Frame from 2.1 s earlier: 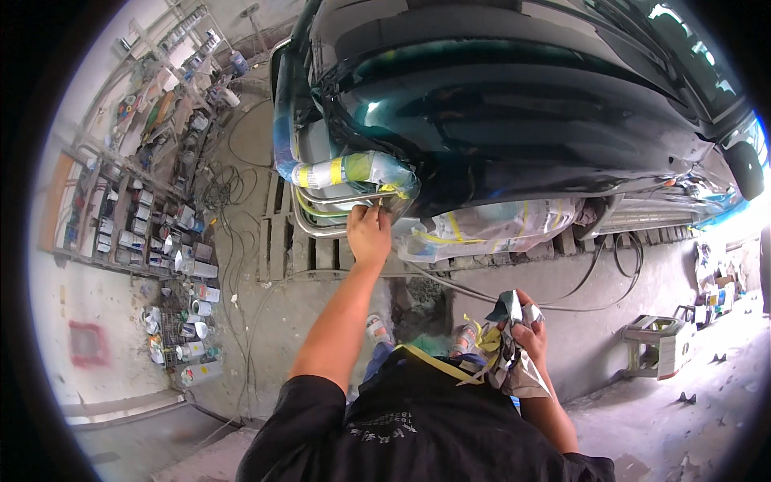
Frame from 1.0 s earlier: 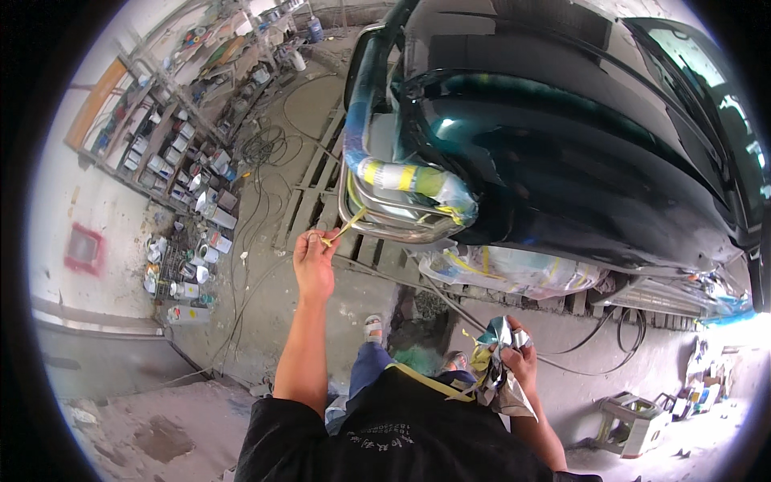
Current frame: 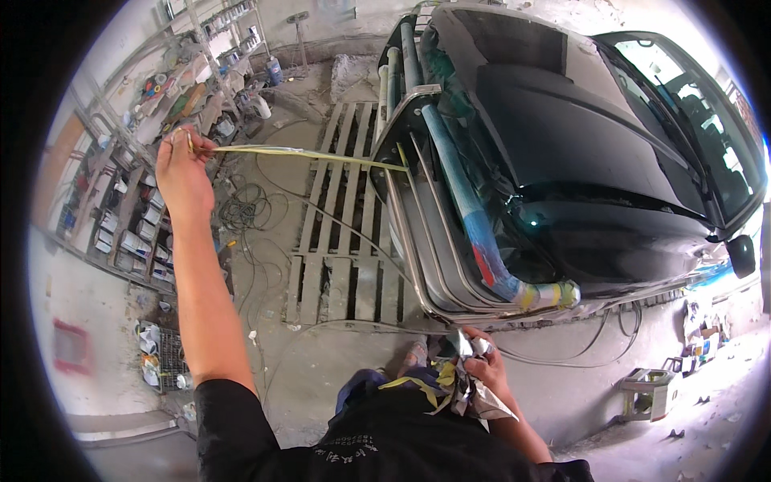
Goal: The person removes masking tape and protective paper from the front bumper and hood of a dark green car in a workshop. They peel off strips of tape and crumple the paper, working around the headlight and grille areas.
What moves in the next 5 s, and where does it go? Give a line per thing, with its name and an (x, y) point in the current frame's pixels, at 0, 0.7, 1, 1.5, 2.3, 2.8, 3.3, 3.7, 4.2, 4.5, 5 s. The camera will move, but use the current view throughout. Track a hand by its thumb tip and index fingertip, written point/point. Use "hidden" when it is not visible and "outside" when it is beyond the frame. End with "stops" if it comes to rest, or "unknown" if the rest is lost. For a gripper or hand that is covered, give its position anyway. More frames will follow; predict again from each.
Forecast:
crumpled wad of masking paper and tape: (470, 376) (377, 354) (344, 345) (255, 357) (292, 406) (297, 398) (335, 396) (409, 452) (451, 464) (482, 456) (515, 469)
long yellow masking tape strip: (307, 154) (300, 116) (217, 154) (214, 272) hidden hidden hidden hidden hidden hidden hidden
left hand: (183, 132)/(191, 126) (183, 90)/(188, 86) (115, 100)/(119, 98) (192, 204)/(199, 195) (285, 385)/(334, 384) (304, 379)/(326, 373) (302, 372)/(344, 414) (386, 438)/(432, 458) (442, 445)/(462, 428) (465, 466)/(477, 449) (465, 427)/(473, 419)
right hand: (467, 364)/(465, 330) (381, 342)/(401, 315) (347, 334)/(376, 307) (251, 362)/(280, 291) (281, 413)/(313, 396) (319, 413)/(365, 396) (402, 451)/(394, 414) (468, 464)/(480, 436) outside/(522, 466) (483, 462)/(532, 458) (544, 468)/(564, 462)

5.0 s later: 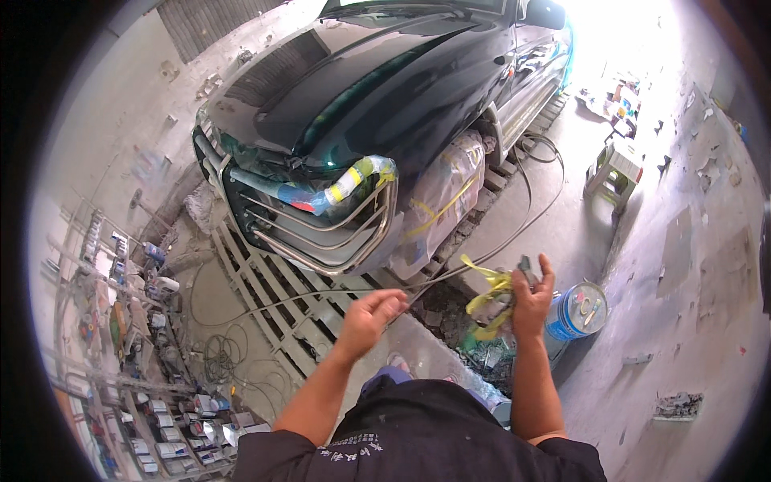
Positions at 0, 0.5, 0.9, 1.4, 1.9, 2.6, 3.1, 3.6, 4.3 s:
crumpled wad of masking paper and tape: (500, 301) (498, 305) (493, 300) (496, 306) (488, 295) (448, 306) (455, 286) (467, 285) (464, 289)
green-stained masking paper with yellow tape: (376, 167) (383, 171) (380, 172) (366, 182) (357, 181) (425, 271) hidden hidden hidden
blue masking paper with red patch: (305, 200) (305, 200) (305, 200) (305, 200) (305, 200) (305, 200) (305, 200) (320, 207) (310, 207)
left hand: (394, 301)/(402, 294) (390, 189)/(380, 183) (383, 188)/(378, 188) (357, 228)/(363, 231) (345, 192)/(352, 193) (409, 265)/(414, 264) (407, 218)/(395, 205) (343, 172)/(346, 182) (331, 220)/(329, 221)
right hand: (516, 274)/(537, 257) (511, 283)/(533, 268) (506, 281)/(521, 267) (506, 287)/(517, 272) (493, 281)/(501, 264) (437, 294)/(439, 249) (456, 268)/(463, 239) (474, 266)/(481, 245) (471, 270)/(474, 252)

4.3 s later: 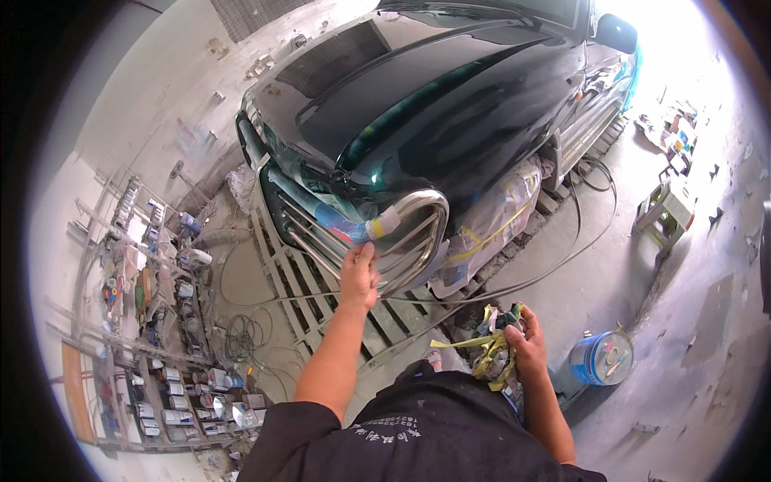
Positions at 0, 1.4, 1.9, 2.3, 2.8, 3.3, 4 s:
crumpled wad of masking paper and tape: (496, 347) (513, 349) (512, 346) (504, 342) (503, 347) (497, 353) (518, 357)
blue masking paper with red patch: (348, 230) (344, 226) (301, 171) (332, 232) (337, 226) (341, 221) (347, 288)
left hand: (369, 249)/(368, 248) (336, 223)/(338, 223) (283, 161)/(284, 162) (362, 218)/(368, 208) (378, 218)/(382, 217) (378, 219)/(379, 221) (366, 239)/(367, 242)
right hand: (508, 330)/(515, 307) (528, 332)/(532, 313) (525, 331)/(530, 312) (517, 324)/(523, 306) (519, 332)/(526, 315) (510, 339)/(519, 319) (537, 346)/(546, 330)

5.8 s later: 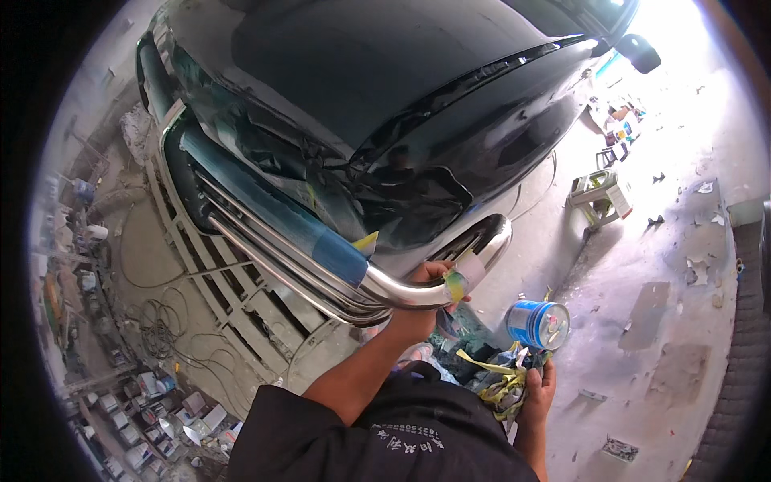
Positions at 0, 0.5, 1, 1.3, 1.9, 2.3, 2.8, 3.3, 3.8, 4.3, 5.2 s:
crumpled wad of masking paper and tape: (508, 380) (511, 384) (515, 374) (507, 361) (514, 356) (515, 351) (519, 352) (530, 355) (524, 340) (525, 338) (466, 413)
blue masking paper with red patch: (447, 321) (433, 311) (417, 300) (406, 293) (390, 266) (375, 284) (367, 300) (440, 366) hidden hidden hidden
small white paper band with yellow tape: (464, 276) (464, 276) (464, 276) (464, 276) (464, 276) (449, 278) (445, 275) (471, 317) (456, 291) (436, 372) hidden
left hand: (452, 286)/(449, 276) (487, 317)/(492, 321) (473, 334)/(460, 324) (455, 242)/(460, 227) (448, 248)/(441, 247) (429, 243)/(421, 243) (394, 237)/(386, 239) (435, 350)/(436, 341) (443, 281)/(402, 305) (410, 378)/(400, 395) (442, 391)/(462, 369)
right hand: (531, 371)/(539, 352) (530, 372)/(540, 354) (535, 360)/(546, 334) (523, 355)/(532, 329) (529, 348)/(534, 326) (529, 343)/(532, 322) (533, 344)/(536, 323) (545, 347)/(546, 329) (537, 332)/(540, 312) (538, 332)/(540, 314) (449, 422)/(502, 381)

